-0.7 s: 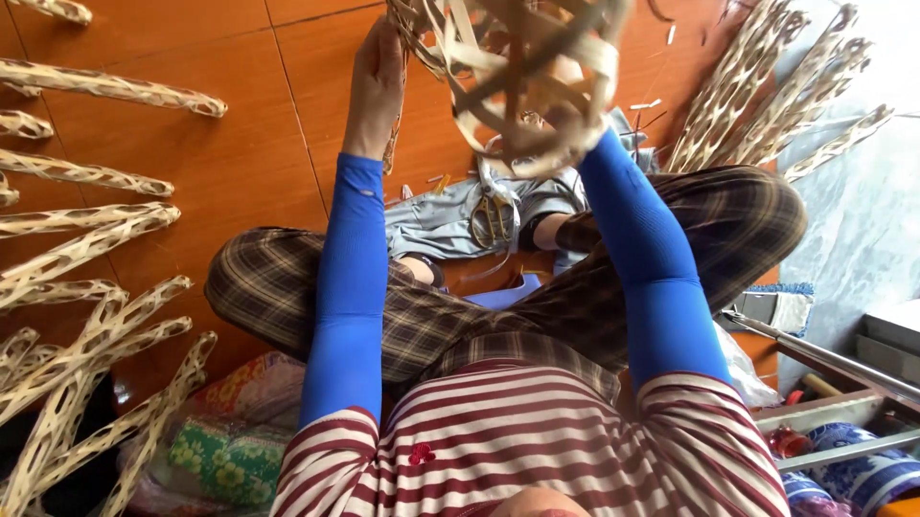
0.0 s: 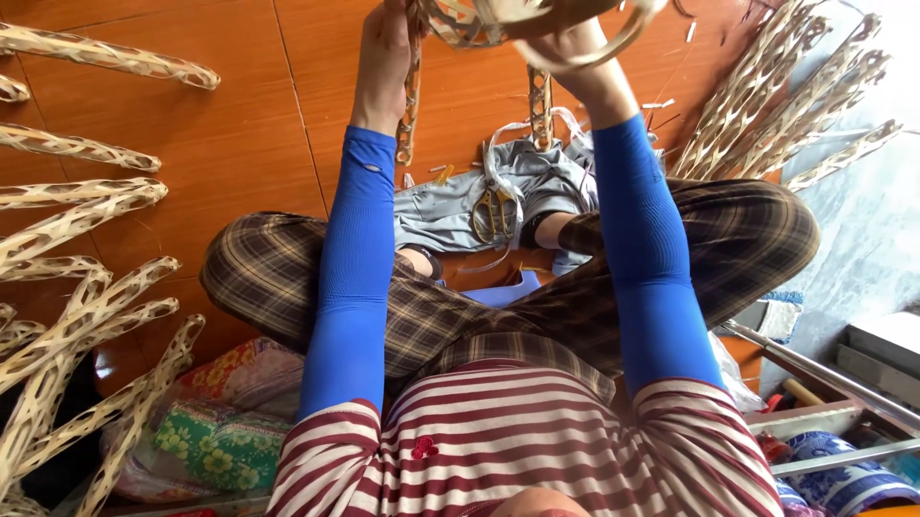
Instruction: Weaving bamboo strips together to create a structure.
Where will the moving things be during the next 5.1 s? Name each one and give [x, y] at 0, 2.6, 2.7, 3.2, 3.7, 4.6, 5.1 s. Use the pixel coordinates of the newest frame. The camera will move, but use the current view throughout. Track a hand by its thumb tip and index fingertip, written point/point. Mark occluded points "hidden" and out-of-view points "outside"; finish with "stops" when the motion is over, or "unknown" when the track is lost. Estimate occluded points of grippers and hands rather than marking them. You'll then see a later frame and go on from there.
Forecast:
woven bamboo animal frame: [482, 17] hidden [426, 73] [322, 4] [293, 11] [307, 25] [312, 30]
white plastic ribbon: [503, 151] [503, 151] [509, 137] [528, 76] [475, 118] [395, 117] [456, 132]
right hand: [516, 29]/[510, 19] [485, 171]/[475, 160] [470, 187]/[472, 180] [566, 75]/[573, 29] [536, 40]/[534, 36] [447, 97]/[418, 109] [547, 47]/[538, 49]

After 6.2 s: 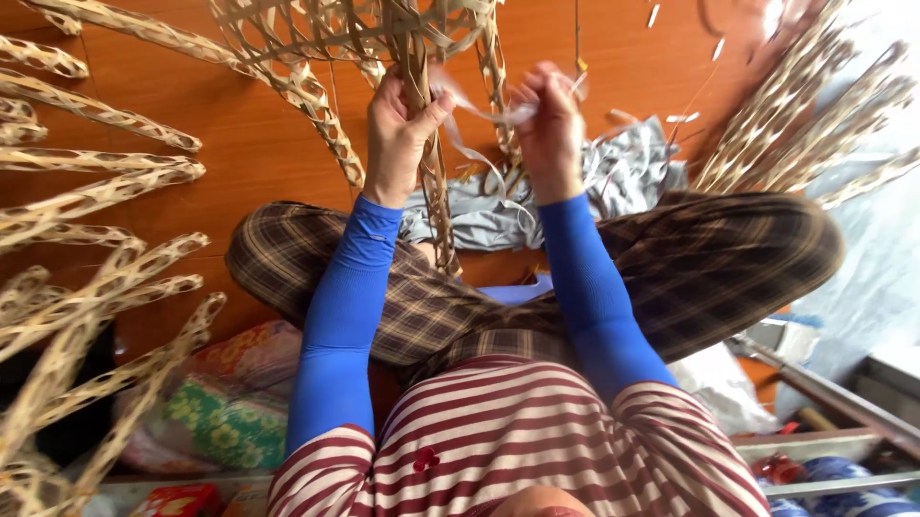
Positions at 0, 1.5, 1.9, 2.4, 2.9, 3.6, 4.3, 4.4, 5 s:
woven bamboo animal frame: [367, 22] outside [359, 1] [375, 18] [382, 26] [402, 22] [412, 28] [414, 27] [420, 27]
white plastic ribbon: [482, 115] [511, 204] [518, 197] [522, 216] [428, 99] [460, 100] [437, 134] [435, 137] [450, 138]
left hand: [446, 98]/[432, 96] [459, 89]/[476, 78] [450, 83]/[454, 43] [442, 86]/[448, 80] [412, 105]/[410, 116] [474, 93]/[462, 90] [469, 92]/[457, 90] [470, 94]/[459, 91] [452, 79]/[453, 74]
right hand: [550, 82]/[539, 63] [495, 73]/[494, 57] [489, 59]/[480, 49] [484, 74]/[474, 60] [483, 76]/[474, 64] [474, 112]/[463, 46] [476, 94]/[481, 90] [477, 98]/[486, 94] [477, 78]/[476, 68]

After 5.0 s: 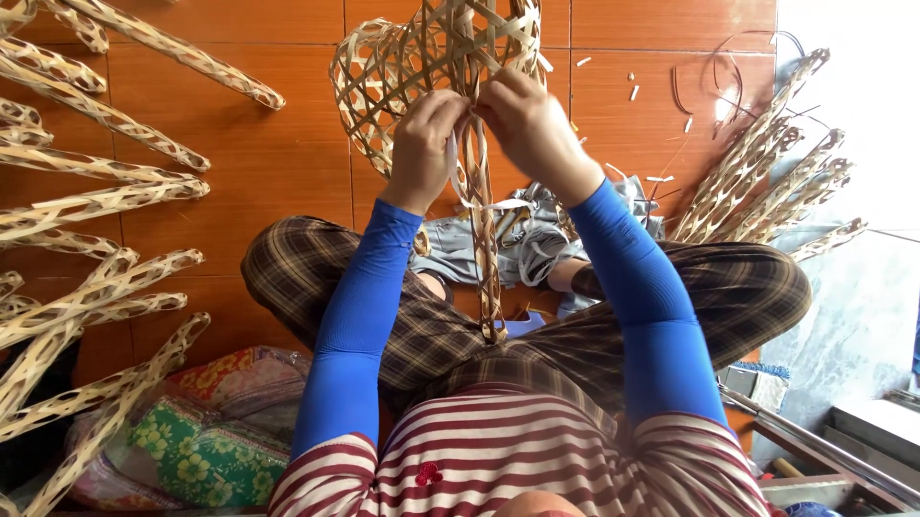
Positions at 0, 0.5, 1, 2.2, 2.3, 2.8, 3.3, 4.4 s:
woven bamboo animal frame: [436, 62] [443, 66] [459, 63] [453, 62] [455, 61] [459, 61] [446, 66] [446, 67]
white plastic ribbon: [454, 161] [433, 154] [487, 166] [546, 166] [547, 166] [529, 171] stops
left hand: [459, 109]/[460, 105] [472, 105]/[467, 119] [489, 101]/[476, 99] [481, 101]/[482, 97] [478, 94]/[480, 85] [474, 104]/[468, 80] [468, 110]/[463, 103] [485, 126]/[490, 119]
right hand: [483, 109]/[483, 100] [507, 98]/[506, 97] [477, 109]/[492, 100] [487, 114]/[489, 104] [484, 115]/[485, 102] [482, 107]/[484, 97] [477, 104]/[474, 103] [501, 107]/[498, 110]

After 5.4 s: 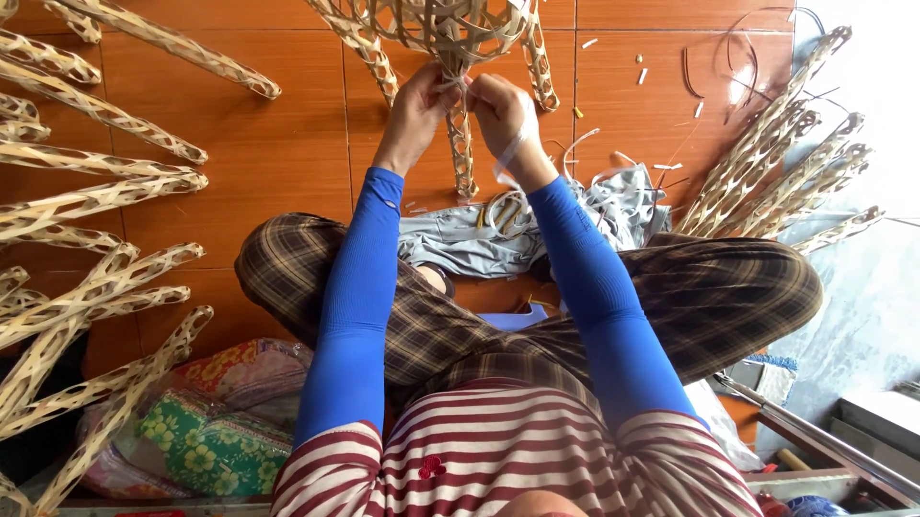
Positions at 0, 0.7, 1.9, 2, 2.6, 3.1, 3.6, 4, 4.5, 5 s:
woven bamboo animal frame: [438, 22] [453, 77] [413, 5] outside outside outside outside outside outside outside
white plastic ribbon: [509, 151] [454, 194] [451, 204] [451, 204] [472, 158] [428, 189] [553, 209] [500, 139] [545, 153] [544, 150]
yellow-handled scissors: [506, 211] [506, 211] [531, 153] [505, 180] [466, 115] [550, 183] [517, 148] stops
left hand: [458, 90]/[462, 72] [457, 95]/[441, 91] [432, 89]/[428, 92] [432, 90]/[432, 95] [442, 102]/[447, 102] [453, 122]/[452, 128] [481, 144]/[488, 153] [484, 108]/[480, 98] [444, 25]/[421, 26] [440, 18]/[441, 40]
right hand: [471, 94]/[472, 94] [432, 209]/[421, 187] [528, 187]/[533, 153] [512, 192]/[509, 173] [478, 140]/[476, 137] [549, 188]/[559, 186] [675, 159]/[691, 136] [499, 169]/[482, 173] [450, 128]/[451, 112] [459, 127]/[460, 112]

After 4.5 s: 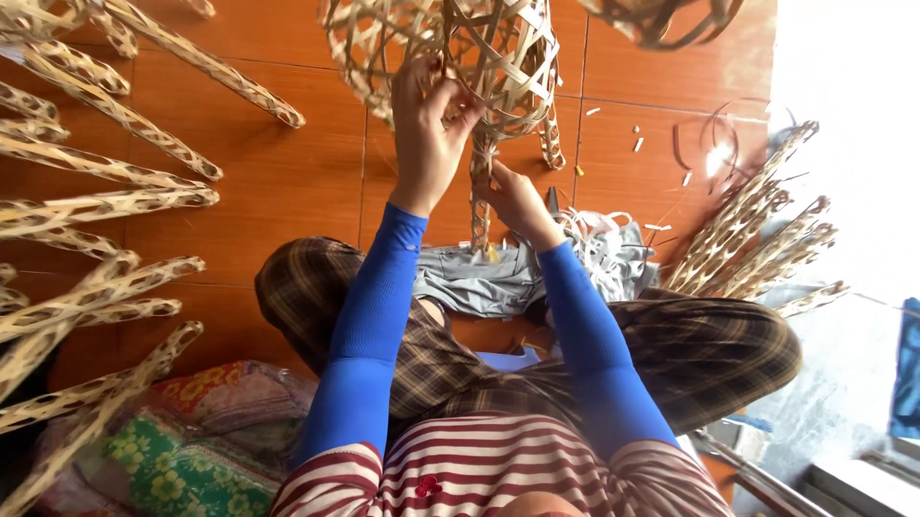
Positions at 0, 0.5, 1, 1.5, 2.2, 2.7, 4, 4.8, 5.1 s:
woven bamboo animal frame: [453, 57] [451, 71] [454, 70] [464, 63] [481, 62] [482, 67] [474, 70] [450, 72] [450, 72]
white plastic ribbon: [568, 223] [569, 221] [521, 145] [528, 149] [517, 101] [496, 79] [504, 146] [498, 173] [508, 165]
left hand: [488, 101]/[467, 100] [489, 98]/[484, 114] [486, 97]/[489, 110] [485, 84]/[500, 78] [492, 91]/[514, 78] [483, 92]/[496, 89] [500, 123]/[494, 118] [504, 126]/[494, 128] [503, 113]/[494, 104]
right hand: [475, 186]/[477, 172] [484, 187]/[486, 173] [556, 169]/[552, 141] [553, 168]/[558, 164] [521, 103]/[537, 106] [516, 101]/[515, 123] [512, 172]/[531, 113] [506, 124]/[515, 113] [513, 113]/[501, 90]

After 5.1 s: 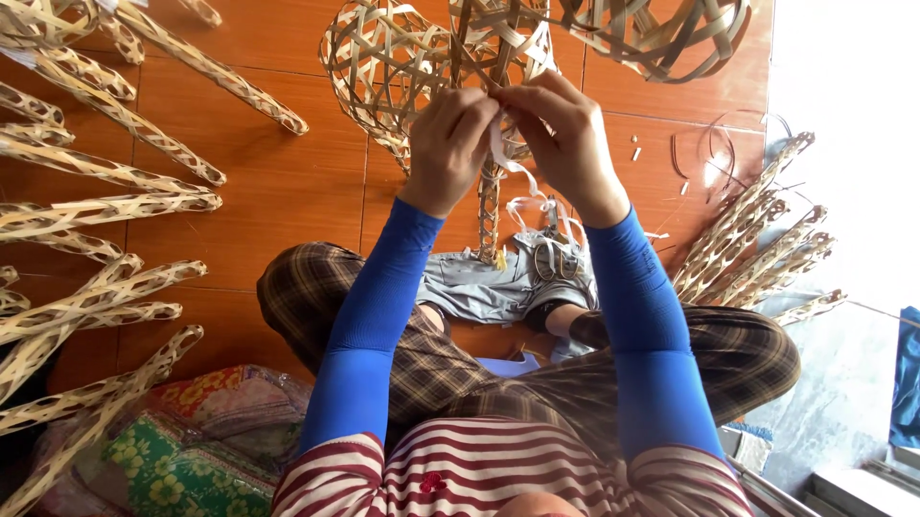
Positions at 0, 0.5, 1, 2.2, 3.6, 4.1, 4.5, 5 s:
woven bamboo animal frame: [450, 65] [456, 76] [457, 75] [458, 77] [452, 84] [450, 81] [444, 82] [461, 93]
white plastic ribbon: [506, 161] [474, 160] [475, 168] [521, 131] [525, 190] [522, 164] [517, 226] [517, 226]
yellow-handled scissors: [553, 251] [553, 251] [553, 251] [553, 251] [553, 251] [553, 251] [553, 251] [571, 218]
left hand: [501, 111]/[492, 102] [461, 100]/[453, 118] [472, 110]/[475, 132] [506, 143]/[501, 131] [483, 130]/[475, 127] [491, 126]/[470, 135] [483, 121]/[466, 129] [483, 123]/[471, 122]
right hand: [511, 110]/[499, 87] [532, 102]/[538, 113] [517, 119]/[519, 125] [536, 138]/[529, 121] [517, 116]/[511, 106] [485, 185]/[475, 168] [550, 251]/[561, 251] [549, 247]/[566, 231]

